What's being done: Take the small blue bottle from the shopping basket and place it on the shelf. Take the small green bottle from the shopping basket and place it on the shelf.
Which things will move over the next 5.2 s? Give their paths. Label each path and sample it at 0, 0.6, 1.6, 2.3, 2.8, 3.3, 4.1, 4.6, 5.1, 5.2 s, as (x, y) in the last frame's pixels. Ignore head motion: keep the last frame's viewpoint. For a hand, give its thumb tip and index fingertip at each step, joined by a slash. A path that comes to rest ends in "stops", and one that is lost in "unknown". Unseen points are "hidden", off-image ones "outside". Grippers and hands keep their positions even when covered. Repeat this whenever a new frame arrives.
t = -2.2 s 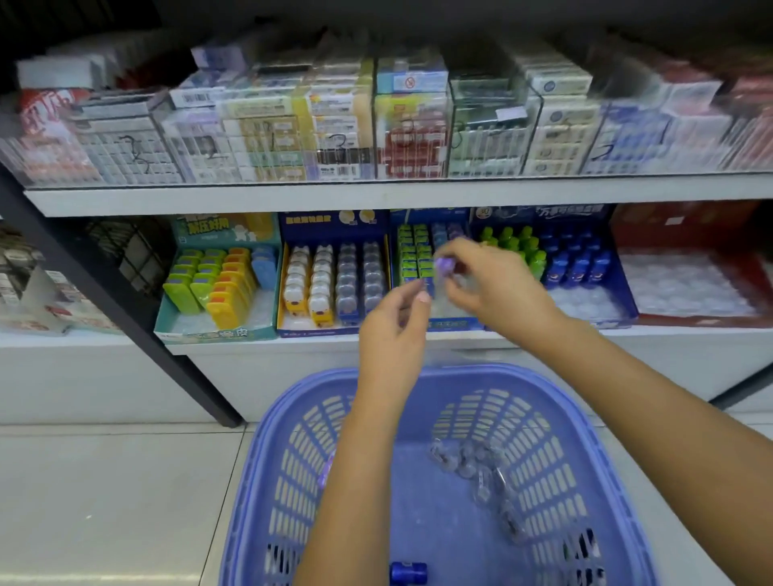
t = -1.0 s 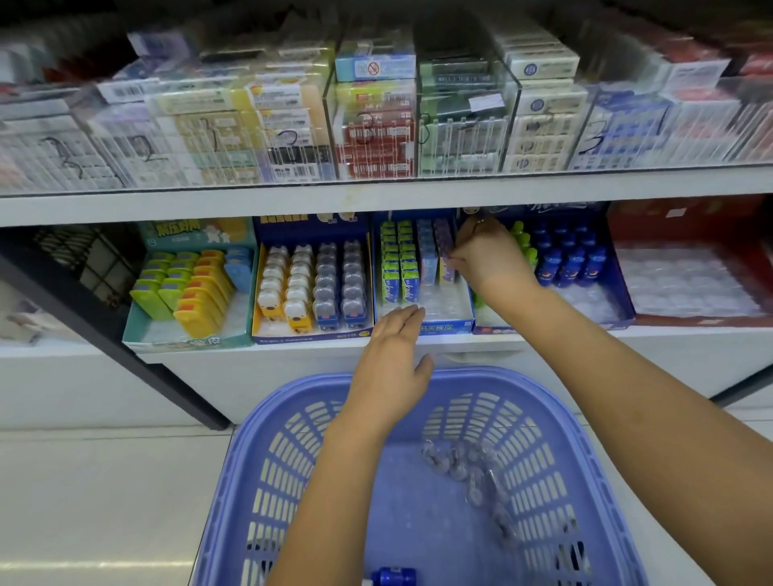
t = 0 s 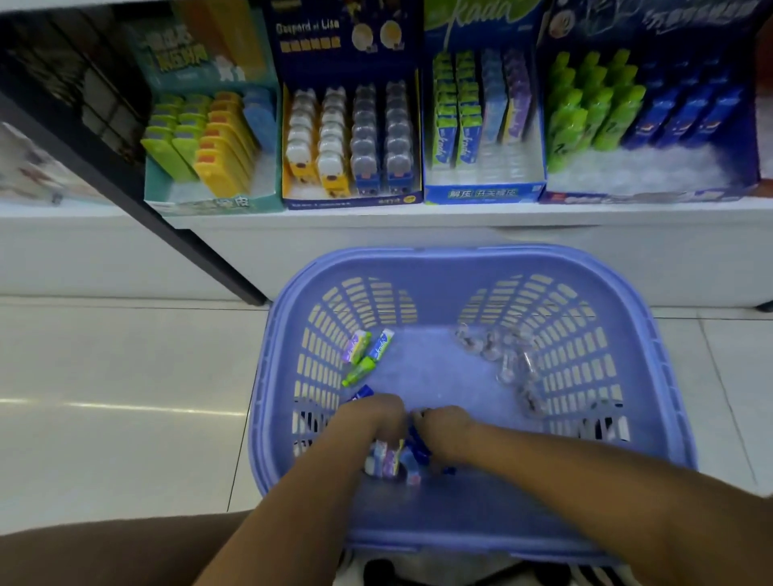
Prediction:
small blue bottle: (417, 435) (437, 324) (719, 136) (704, 141) stops
small blue bottle: (422, 457) (426, 339) (622, 202) (626, 186) (697, 129) (758, 92) (708, 130) stops
small blue bottle: (361, 394) (361, 394) (361, 394) (361, 394) (361, 394) (361, 394) (361, 394) (361, 394) (379, 399) (382, 395)
left hand: (391, 443)/(392, 430) (426, 327)/(431, 334) (656, 178)/(662, 186) (618, 160)/(648, 167) (650, 120)/(660, 143) (679, 146)/(659, 158) (642, 200)/(643, 167) (363, 383)/(355, 381) (383, 392)/(384, 383) (383, 388)/(377, 382)
right hand: (434, 460)/(424, 420) (418, 344)/(436, 343) (726, 120)/(742, 103) (711, 132)/(723, 114) (698, 146)/(691, 103) (743, 86)/(757, 61) (693, 133)/(692, 107) (426, 378)/(414, 358) (406, 399)/(402, 399) (409, 401)/(401, 401)

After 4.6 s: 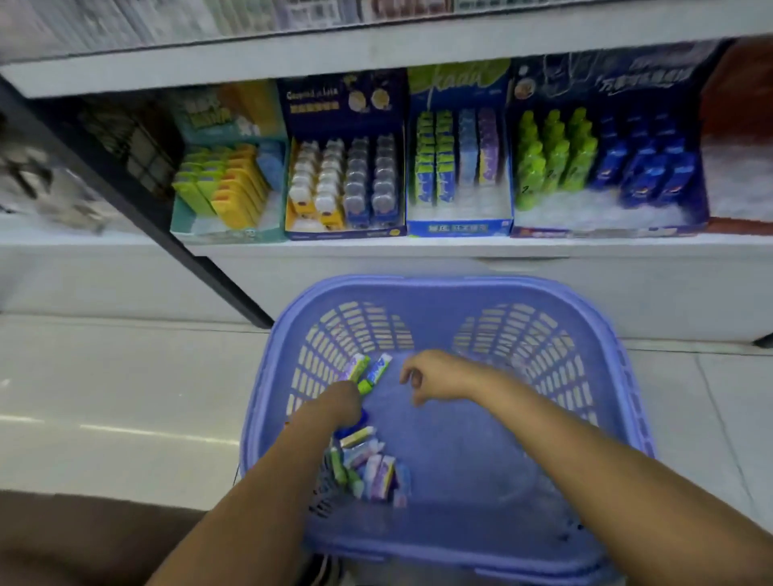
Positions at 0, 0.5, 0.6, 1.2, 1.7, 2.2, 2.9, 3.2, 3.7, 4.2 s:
small blue bottle: (355, 423) (370, 420) (372, 416) (316, 337) (328, 335) (386, 266) (484, 230) (472, 259) (494, 224) (601, 158)
small green bottle: (364, 388) (364, 388) (364, 388) (348, 389) (351, 378) (430, 258) (589, 164) (559, 173) (559, 183) hidden
left hand: (355, 404)/(348, 402) (375, 415)/(378, 407) (375, 411)/(371, 406) (336, 317)/(330, 337) (341, 322)/(333, 343) (432, 275)/(433, 262) (504, 208)/(516, 227) (471, 241)/(499, 236) (490, 217)/(494, 215) (581, 156)/(578, 137)
right hand: (412, 400)/(403, 380) (398, 423)/(394, 424) (400, 425)/(393, 426) (367, 395)/(350, 376) (368, 389)/(369, 392) (441, 279)/(418, 262) (585, 161)/(598, 143) (555, 174)/(563, 154) (559, 177)/(570, 160) (629, 163)/(628, 142)

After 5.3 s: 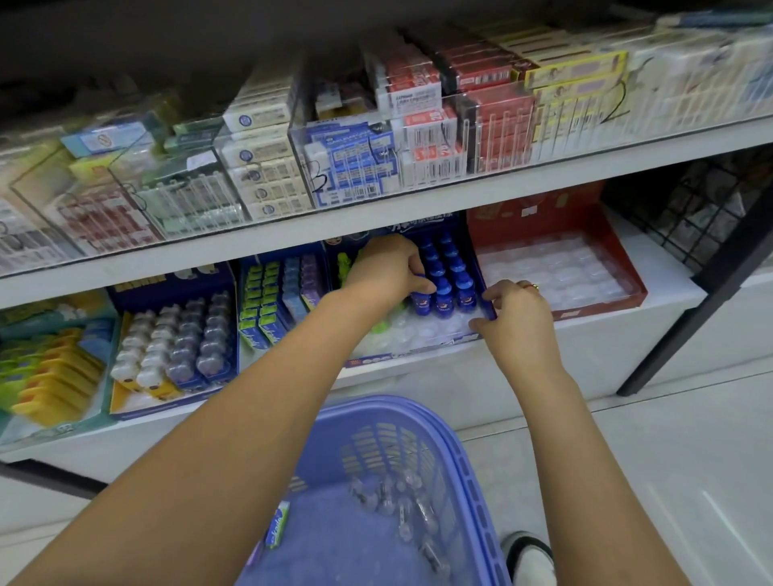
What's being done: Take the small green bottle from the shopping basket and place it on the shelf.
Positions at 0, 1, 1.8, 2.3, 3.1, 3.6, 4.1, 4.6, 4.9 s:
small green bottle: (230, 549) (230, 549) (262, 544) (238, 484) (221, 401) (200, 390) (228, 372) (386, 290) (395, 303)
green and blue long package: (277, 524) (277, 524) (276, 516) (275, 509) (262, 322) (268, 331) stops
left hand: (432, 289)/(419, 277) (257, 495)/(254, 517) (257, 546)/(253, 555) (262, 481)/(258, 498) (218, 384)/(245, 372) (205, 384)/(213, 367) (247, 378)/(237, 350) (387, 371)/(380, 323) (387, 378)/(381, 327)
right hand: (474, 323)/(485, 293) (300, 507)/(307, 488) (292, 530)/(287, 518) (270, 529)/(271, 516) (262, 307)/(265, 298) (250, 343)/(255, 335) (230, 354)/(231, 341) (385, 280)/(389, 266) (392, 296)/(393, 274)

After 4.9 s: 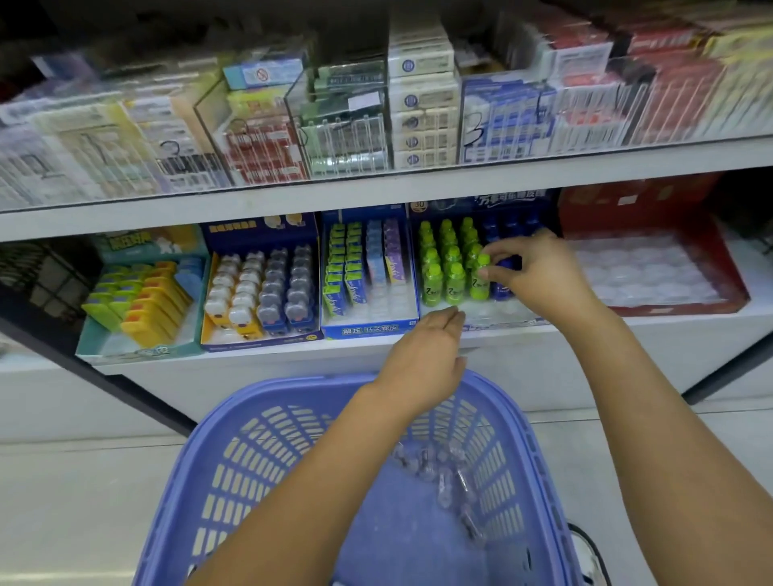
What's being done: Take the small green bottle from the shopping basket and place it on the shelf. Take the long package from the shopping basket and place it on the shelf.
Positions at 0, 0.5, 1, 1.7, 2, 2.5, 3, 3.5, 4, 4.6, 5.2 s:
purple and yellow long package: outside outside outside outside (354, 484) (376, 327) (397, 265) stops
purple and yellow long package: (308, 507) (308, 507) (308, 507) (324, 499) (329, 476) (342, 396) (328, 340) (329, 326) (383, 274) (399, 283) (399, 283)
left hand: (463, 349)/(460, 299) (462, 349)/(460, 301) (338, 485)/(339, 481) (328, 515)/(311, 501) (334, 477)/(325, 496) (343, 382)/(339, 399) (327, 337)/(330, 334) (323, 320)/(321, 313) (377, 266)/(374, 257) (394, 276)/(397, 263) outside/(296, 585)
right hand: (478, 269)/(479, 247) (474, 276)/(469, 255) (373, 465)/(369, 441) outside/(346, 578) (356, 483)/(359, 486) (375, 318)/(367, 304) (400, 257)/(401, 245) (398, 269)/(398, 259) (412, 296)/(412, 295) (417, 316)/(410, 306) outside/(369, 557)

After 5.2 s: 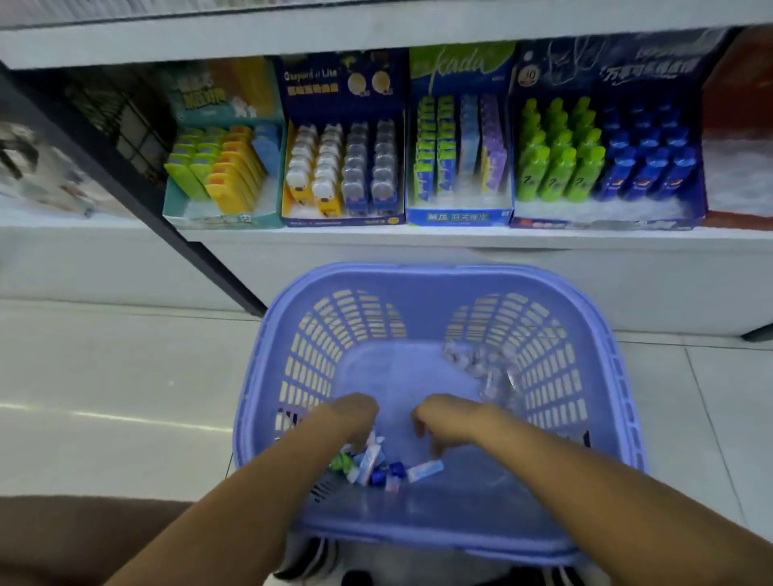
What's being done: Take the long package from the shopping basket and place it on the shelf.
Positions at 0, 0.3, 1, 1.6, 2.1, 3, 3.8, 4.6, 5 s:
light blue and pink long package: (425, 470) (415, 475) (439, 293) (472, 152) (470, 136) hidden (470, 159) stops
light blue and pink long package: hidden hidden (406, 331) (427, 180) (456, 156) (467, 166) (470, 170) stops
light blue and pink long package: (393, 486) (393, 486) (393, 486) (393, 486) (393, 486) (393, 486) (393, 486) (396, 470) (398, 463)
light blue and pink long package: (368, 464) (368, 464) (368, 464) (368, 464) (368, 464) (368, 464) (368, 464) (379, 437) (384, 424)
left hand: (360, 441)/(357, 440) (360, 439)/(354, 432) (406, 335)/(406, 323) (419, 175)/(414, 160) (448, 147)/(452, 131) (468, 153)/(468, 138) (467, 167)/(473, 133) (381, 453)/(366, 440) (383, 405)/(369, 409)
right hand: (435, 452)/(421, 428) (425, 462)/(414, 445) (441, 284)/(428, 287) (477, 140)/(477, 125) (477, 139)/(482, 122) (495, 198)/(495, 186) (473, 215)/(474, 211) (380, 489)/(395, 485) (412, 445)/(416, 451)

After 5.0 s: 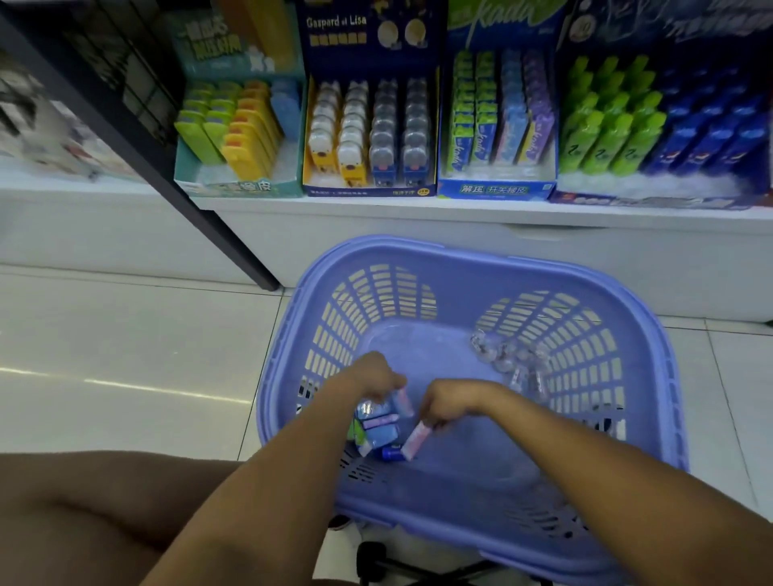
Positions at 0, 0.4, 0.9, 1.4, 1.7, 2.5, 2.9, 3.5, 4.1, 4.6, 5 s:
light blue and pink long package: (415, 440) (453, 328) (510, 215) (523, 135) (513, 142) stops
light blue and pink long package: (402, 401) (412, 298) (503, 201) (475, 202) (461, 200) (525, 139) (513, 154) stops
purple and yellow long package: (380, 420) (380, 420) (380, 420) (380, 420) (380, 420) (380, 420) (380, 420) (380, 420) (410, 402) (425, 287) (574, 98)
purple and yellow long package: (376, 381) (376, 381) (376, 381) (376, 381) (376, 381) (376, 381) (376, 381) (376, 381) (382, 372) (400, 303) (451, 215)
left hand: (401, 382)/(388, 387) (401, 280)/(413, 300) (473, 188)/(505, 202) (449, 178)/(456, 202) (445, 199)/(448, 202) (494, 215)/(489, 164) (487, 219)/(491, 161) (363, 397)/(364, 397) (369, 375)/(365, 366) (407, 300)/(410, 298) (445, 223)/(446, 218)
right hand: (430, 423)/(433, 428) (468, 314)/(453, 319) (520, 178)/(522, 166) (528, 128)/(525, 108) (521, 133)/(517, 115) (534, 128)/(534, 108) (518, 153)/(526, 142) (409, 397)/(403, 377) (414, 402)/(409, 396) (430, 303)/(400, 279) (571, 106)/(565, 86)

